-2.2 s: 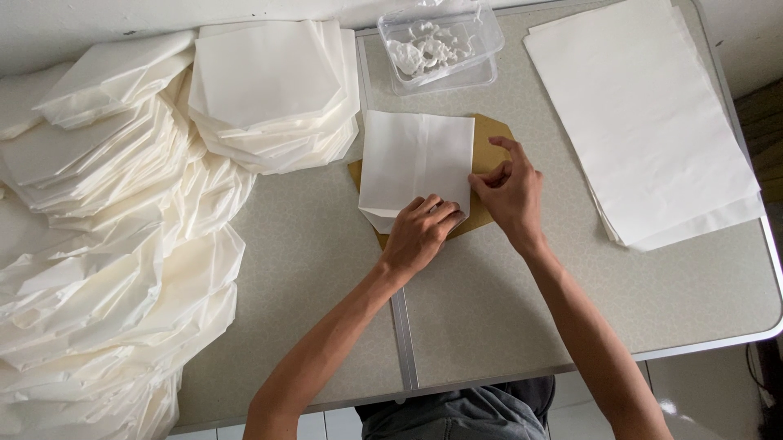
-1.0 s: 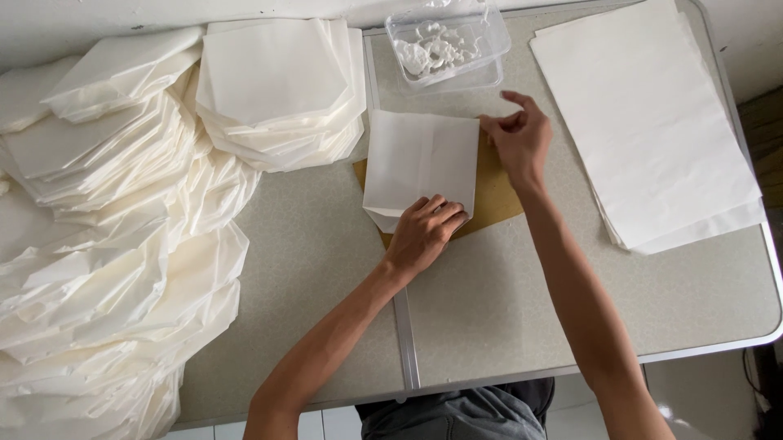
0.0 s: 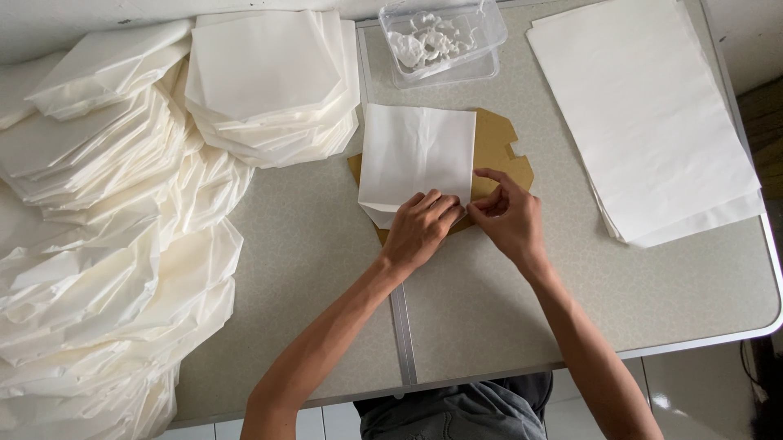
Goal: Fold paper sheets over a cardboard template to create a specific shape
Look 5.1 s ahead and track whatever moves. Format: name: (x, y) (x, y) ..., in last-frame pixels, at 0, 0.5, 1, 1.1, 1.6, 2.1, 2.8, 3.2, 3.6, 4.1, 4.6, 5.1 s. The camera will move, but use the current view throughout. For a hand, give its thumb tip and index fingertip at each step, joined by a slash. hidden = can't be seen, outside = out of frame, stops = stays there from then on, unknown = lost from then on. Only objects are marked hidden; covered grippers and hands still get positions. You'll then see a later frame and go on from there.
left hand: (452, 210)/(458, 211) (449, 211)/(457, 211) (452, 213)/(457, 212) (452, 212)/(456, 213) (439, 205)/(454, 210) (439, 198)/(442, 180) (452, 214)/(444, 199) (451, 213)/(443, 198) (450, 213)/(442, 197) (465, 215)/(443, 198) (457, 211)/(443, 199) (456, 211)/(442, 197)
right hand: (471, 210)/(476, 174) (471, 211)/(472, 176) (474, 163)/(479, 134) (477, 146)/(480, 119) (476, 115)/(479, 91) (464, 214)/(464, 166) (478, 204)/(490, 154) (487, 180)/(496, 142) (479, 201)/(482, 161) (481, 188)/(484, 152) (483, 186)/(484, 149) (479, 192)/(478, 152)

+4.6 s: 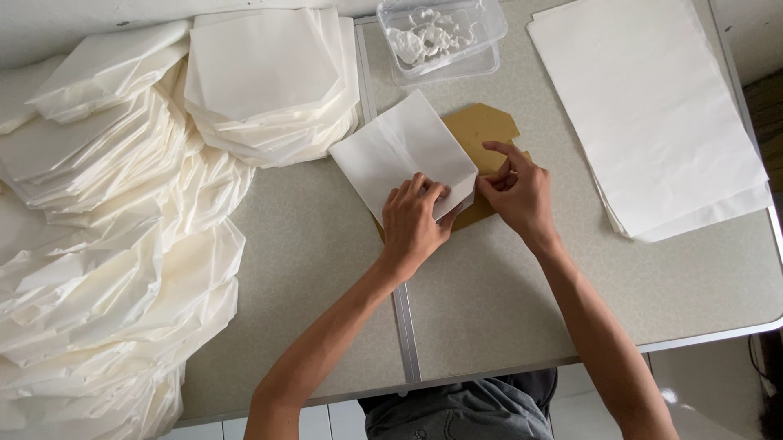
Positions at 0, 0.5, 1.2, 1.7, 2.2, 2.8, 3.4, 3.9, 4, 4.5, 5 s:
left hand: (458, 207)/(444, 195) (458, 207)/(442, 193) (445, 199)/(446, 189) (444, 198)/(451, 183) (442, 199)/(452, 184) (455, 203)/(449, 175) (456, 211)/(450, 175) (456, 211)/(451, 176) (452, 210)/(452, 176) (437, 204)/(450, 178) (456, 196)/(451, 175)
right hand: (484, 181)/(485, 144) (480, 188)/(479, 147) (483, 168)/(484, 133) (453, 194)/(465, 146) (483, 198)/(472, 152) (481, 185)/(478, 139) (484, 177)/(490, 125) (489, 174)/(489, 130) (486, 177)/(485, 131) (443, 222)/(456, 148) (451, 209)/(475, 136)

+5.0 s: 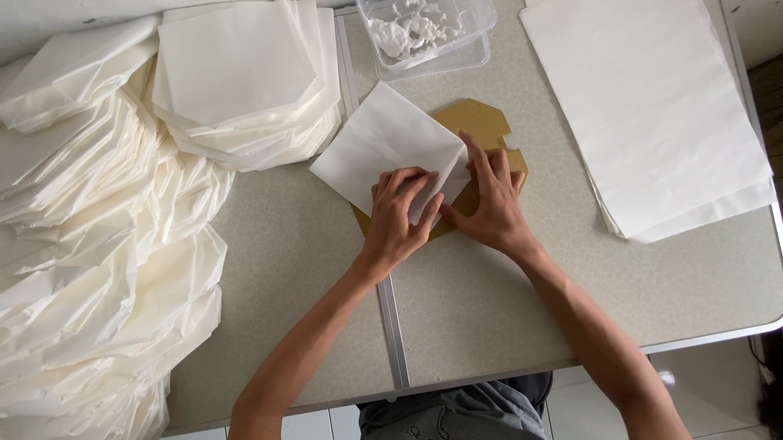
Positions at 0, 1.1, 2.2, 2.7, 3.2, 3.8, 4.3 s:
left hand: (443, 200)/(438, 176) (418, 192)/(446, 182) (420, 190)/(446, 180) (421, 191)/(445, 181) (421, 192)/(446, 181) (436, 199)/(442, 181) (433, 197)/(443, 182)
right hand: (440, 211)/(463, 135) (431, 216)/(468, 130) (429, 234)/(464, 132) (467, 183)/(478, 123) (459, 181)/(479, 118) (462, 164)/(482, 110) (466, 163)/(474, 116)

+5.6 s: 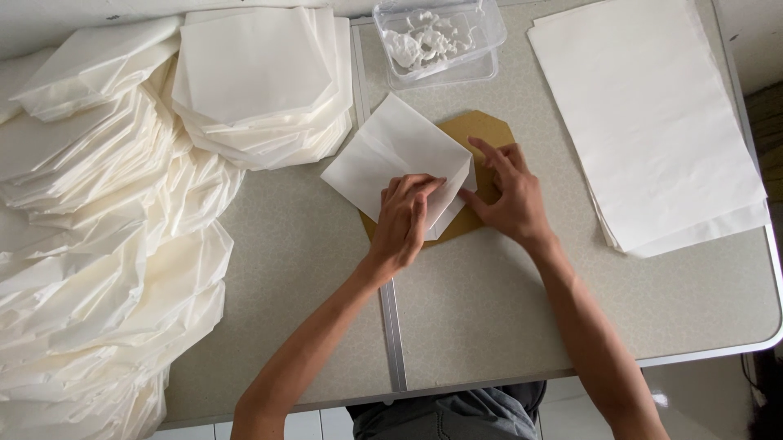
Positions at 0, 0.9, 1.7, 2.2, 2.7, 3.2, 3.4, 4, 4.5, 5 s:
white folded paper bag: (399, 167) (399, 169) (400, 169) (399, 169) (428, 160) (492, 183) (500, 203) (484, 189) stops
left hand: (420, 198)/(447, 181) (393, 196)/(439, 167) (390, 196)/(438, 166) (395, 199)/(439, 170) (471, 238)/(468, 202) (432, 210)/(423, 195) (440, 219)/(430, 204) (437, 226)/(414, 201) (440, 225)/(416, 190) (441, 224)/(417, 195)
right hand: (461, 195)/(473, 140) (430, 239)/(470, 147) (426, 244)/(456, 149) (415, 249)/(438, 165) (461, 197)/(460, 158) (465, 232)/(458, 183) (476, 196)/(475, 155) (416, 216)/(419, 130) (426, 173)/(449, 87) (441, 120)/(483, 70)

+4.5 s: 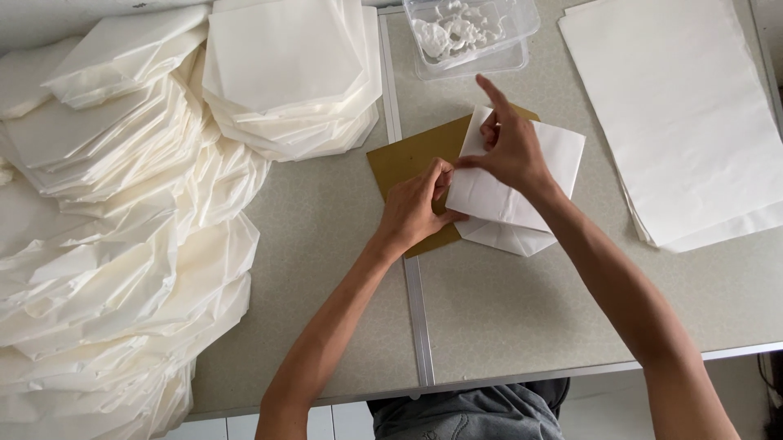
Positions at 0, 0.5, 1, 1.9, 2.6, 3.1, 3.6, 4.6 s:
white folded paper bag: (514, 180) (513, 181) (510, 169) (504, 159) (502, 168) stops
left hand: (469, 218)/(446, 183) (470, 217)/(446, 188) (455, 193)/(453, 186) (442, 189)/(458, 183) (451, 182)/(456, 174) stops
right hand: (455, 166)/(481, 78) (469, 112)/(515, 60) (489, 128)/(495, 84) (472, 194)/(476, 144) (456, 202)/(474, 131) (454, 205)/(477, 117) (451, 206)/(467, 122) (456, 220)/(464, 133)

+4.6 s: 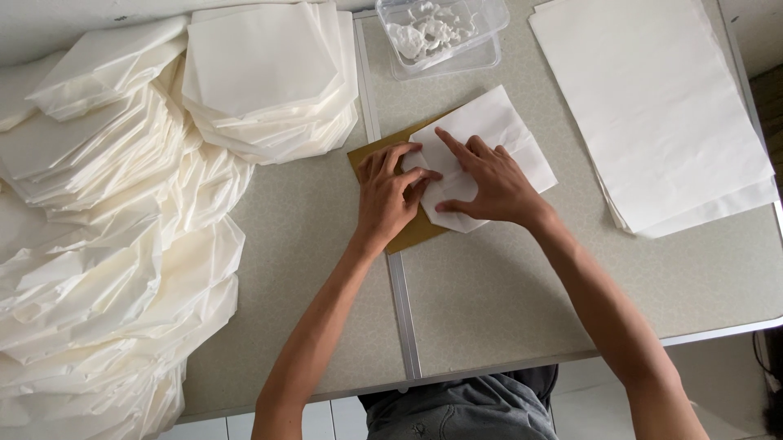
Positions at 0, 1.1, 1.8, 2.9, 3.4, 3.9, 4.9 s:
left hand: (429, 179)/(426, 181) (444, 197)/(411, 147) (442, 196)/(405, 142) (441, 196)/(404, 136) (444, 198)/(410, 143) (441, 199)/(411, 144) (422, 174)/(424, 149)
right hand: (436, 215)/(440, 129) (417, 196)/(419, 104) (404, 172)/(421, 90) (404, 183)/(415, 89) (417, 185)/(425, 86) (407, 187)/(413, 92) (439, 189)/(439, 129)

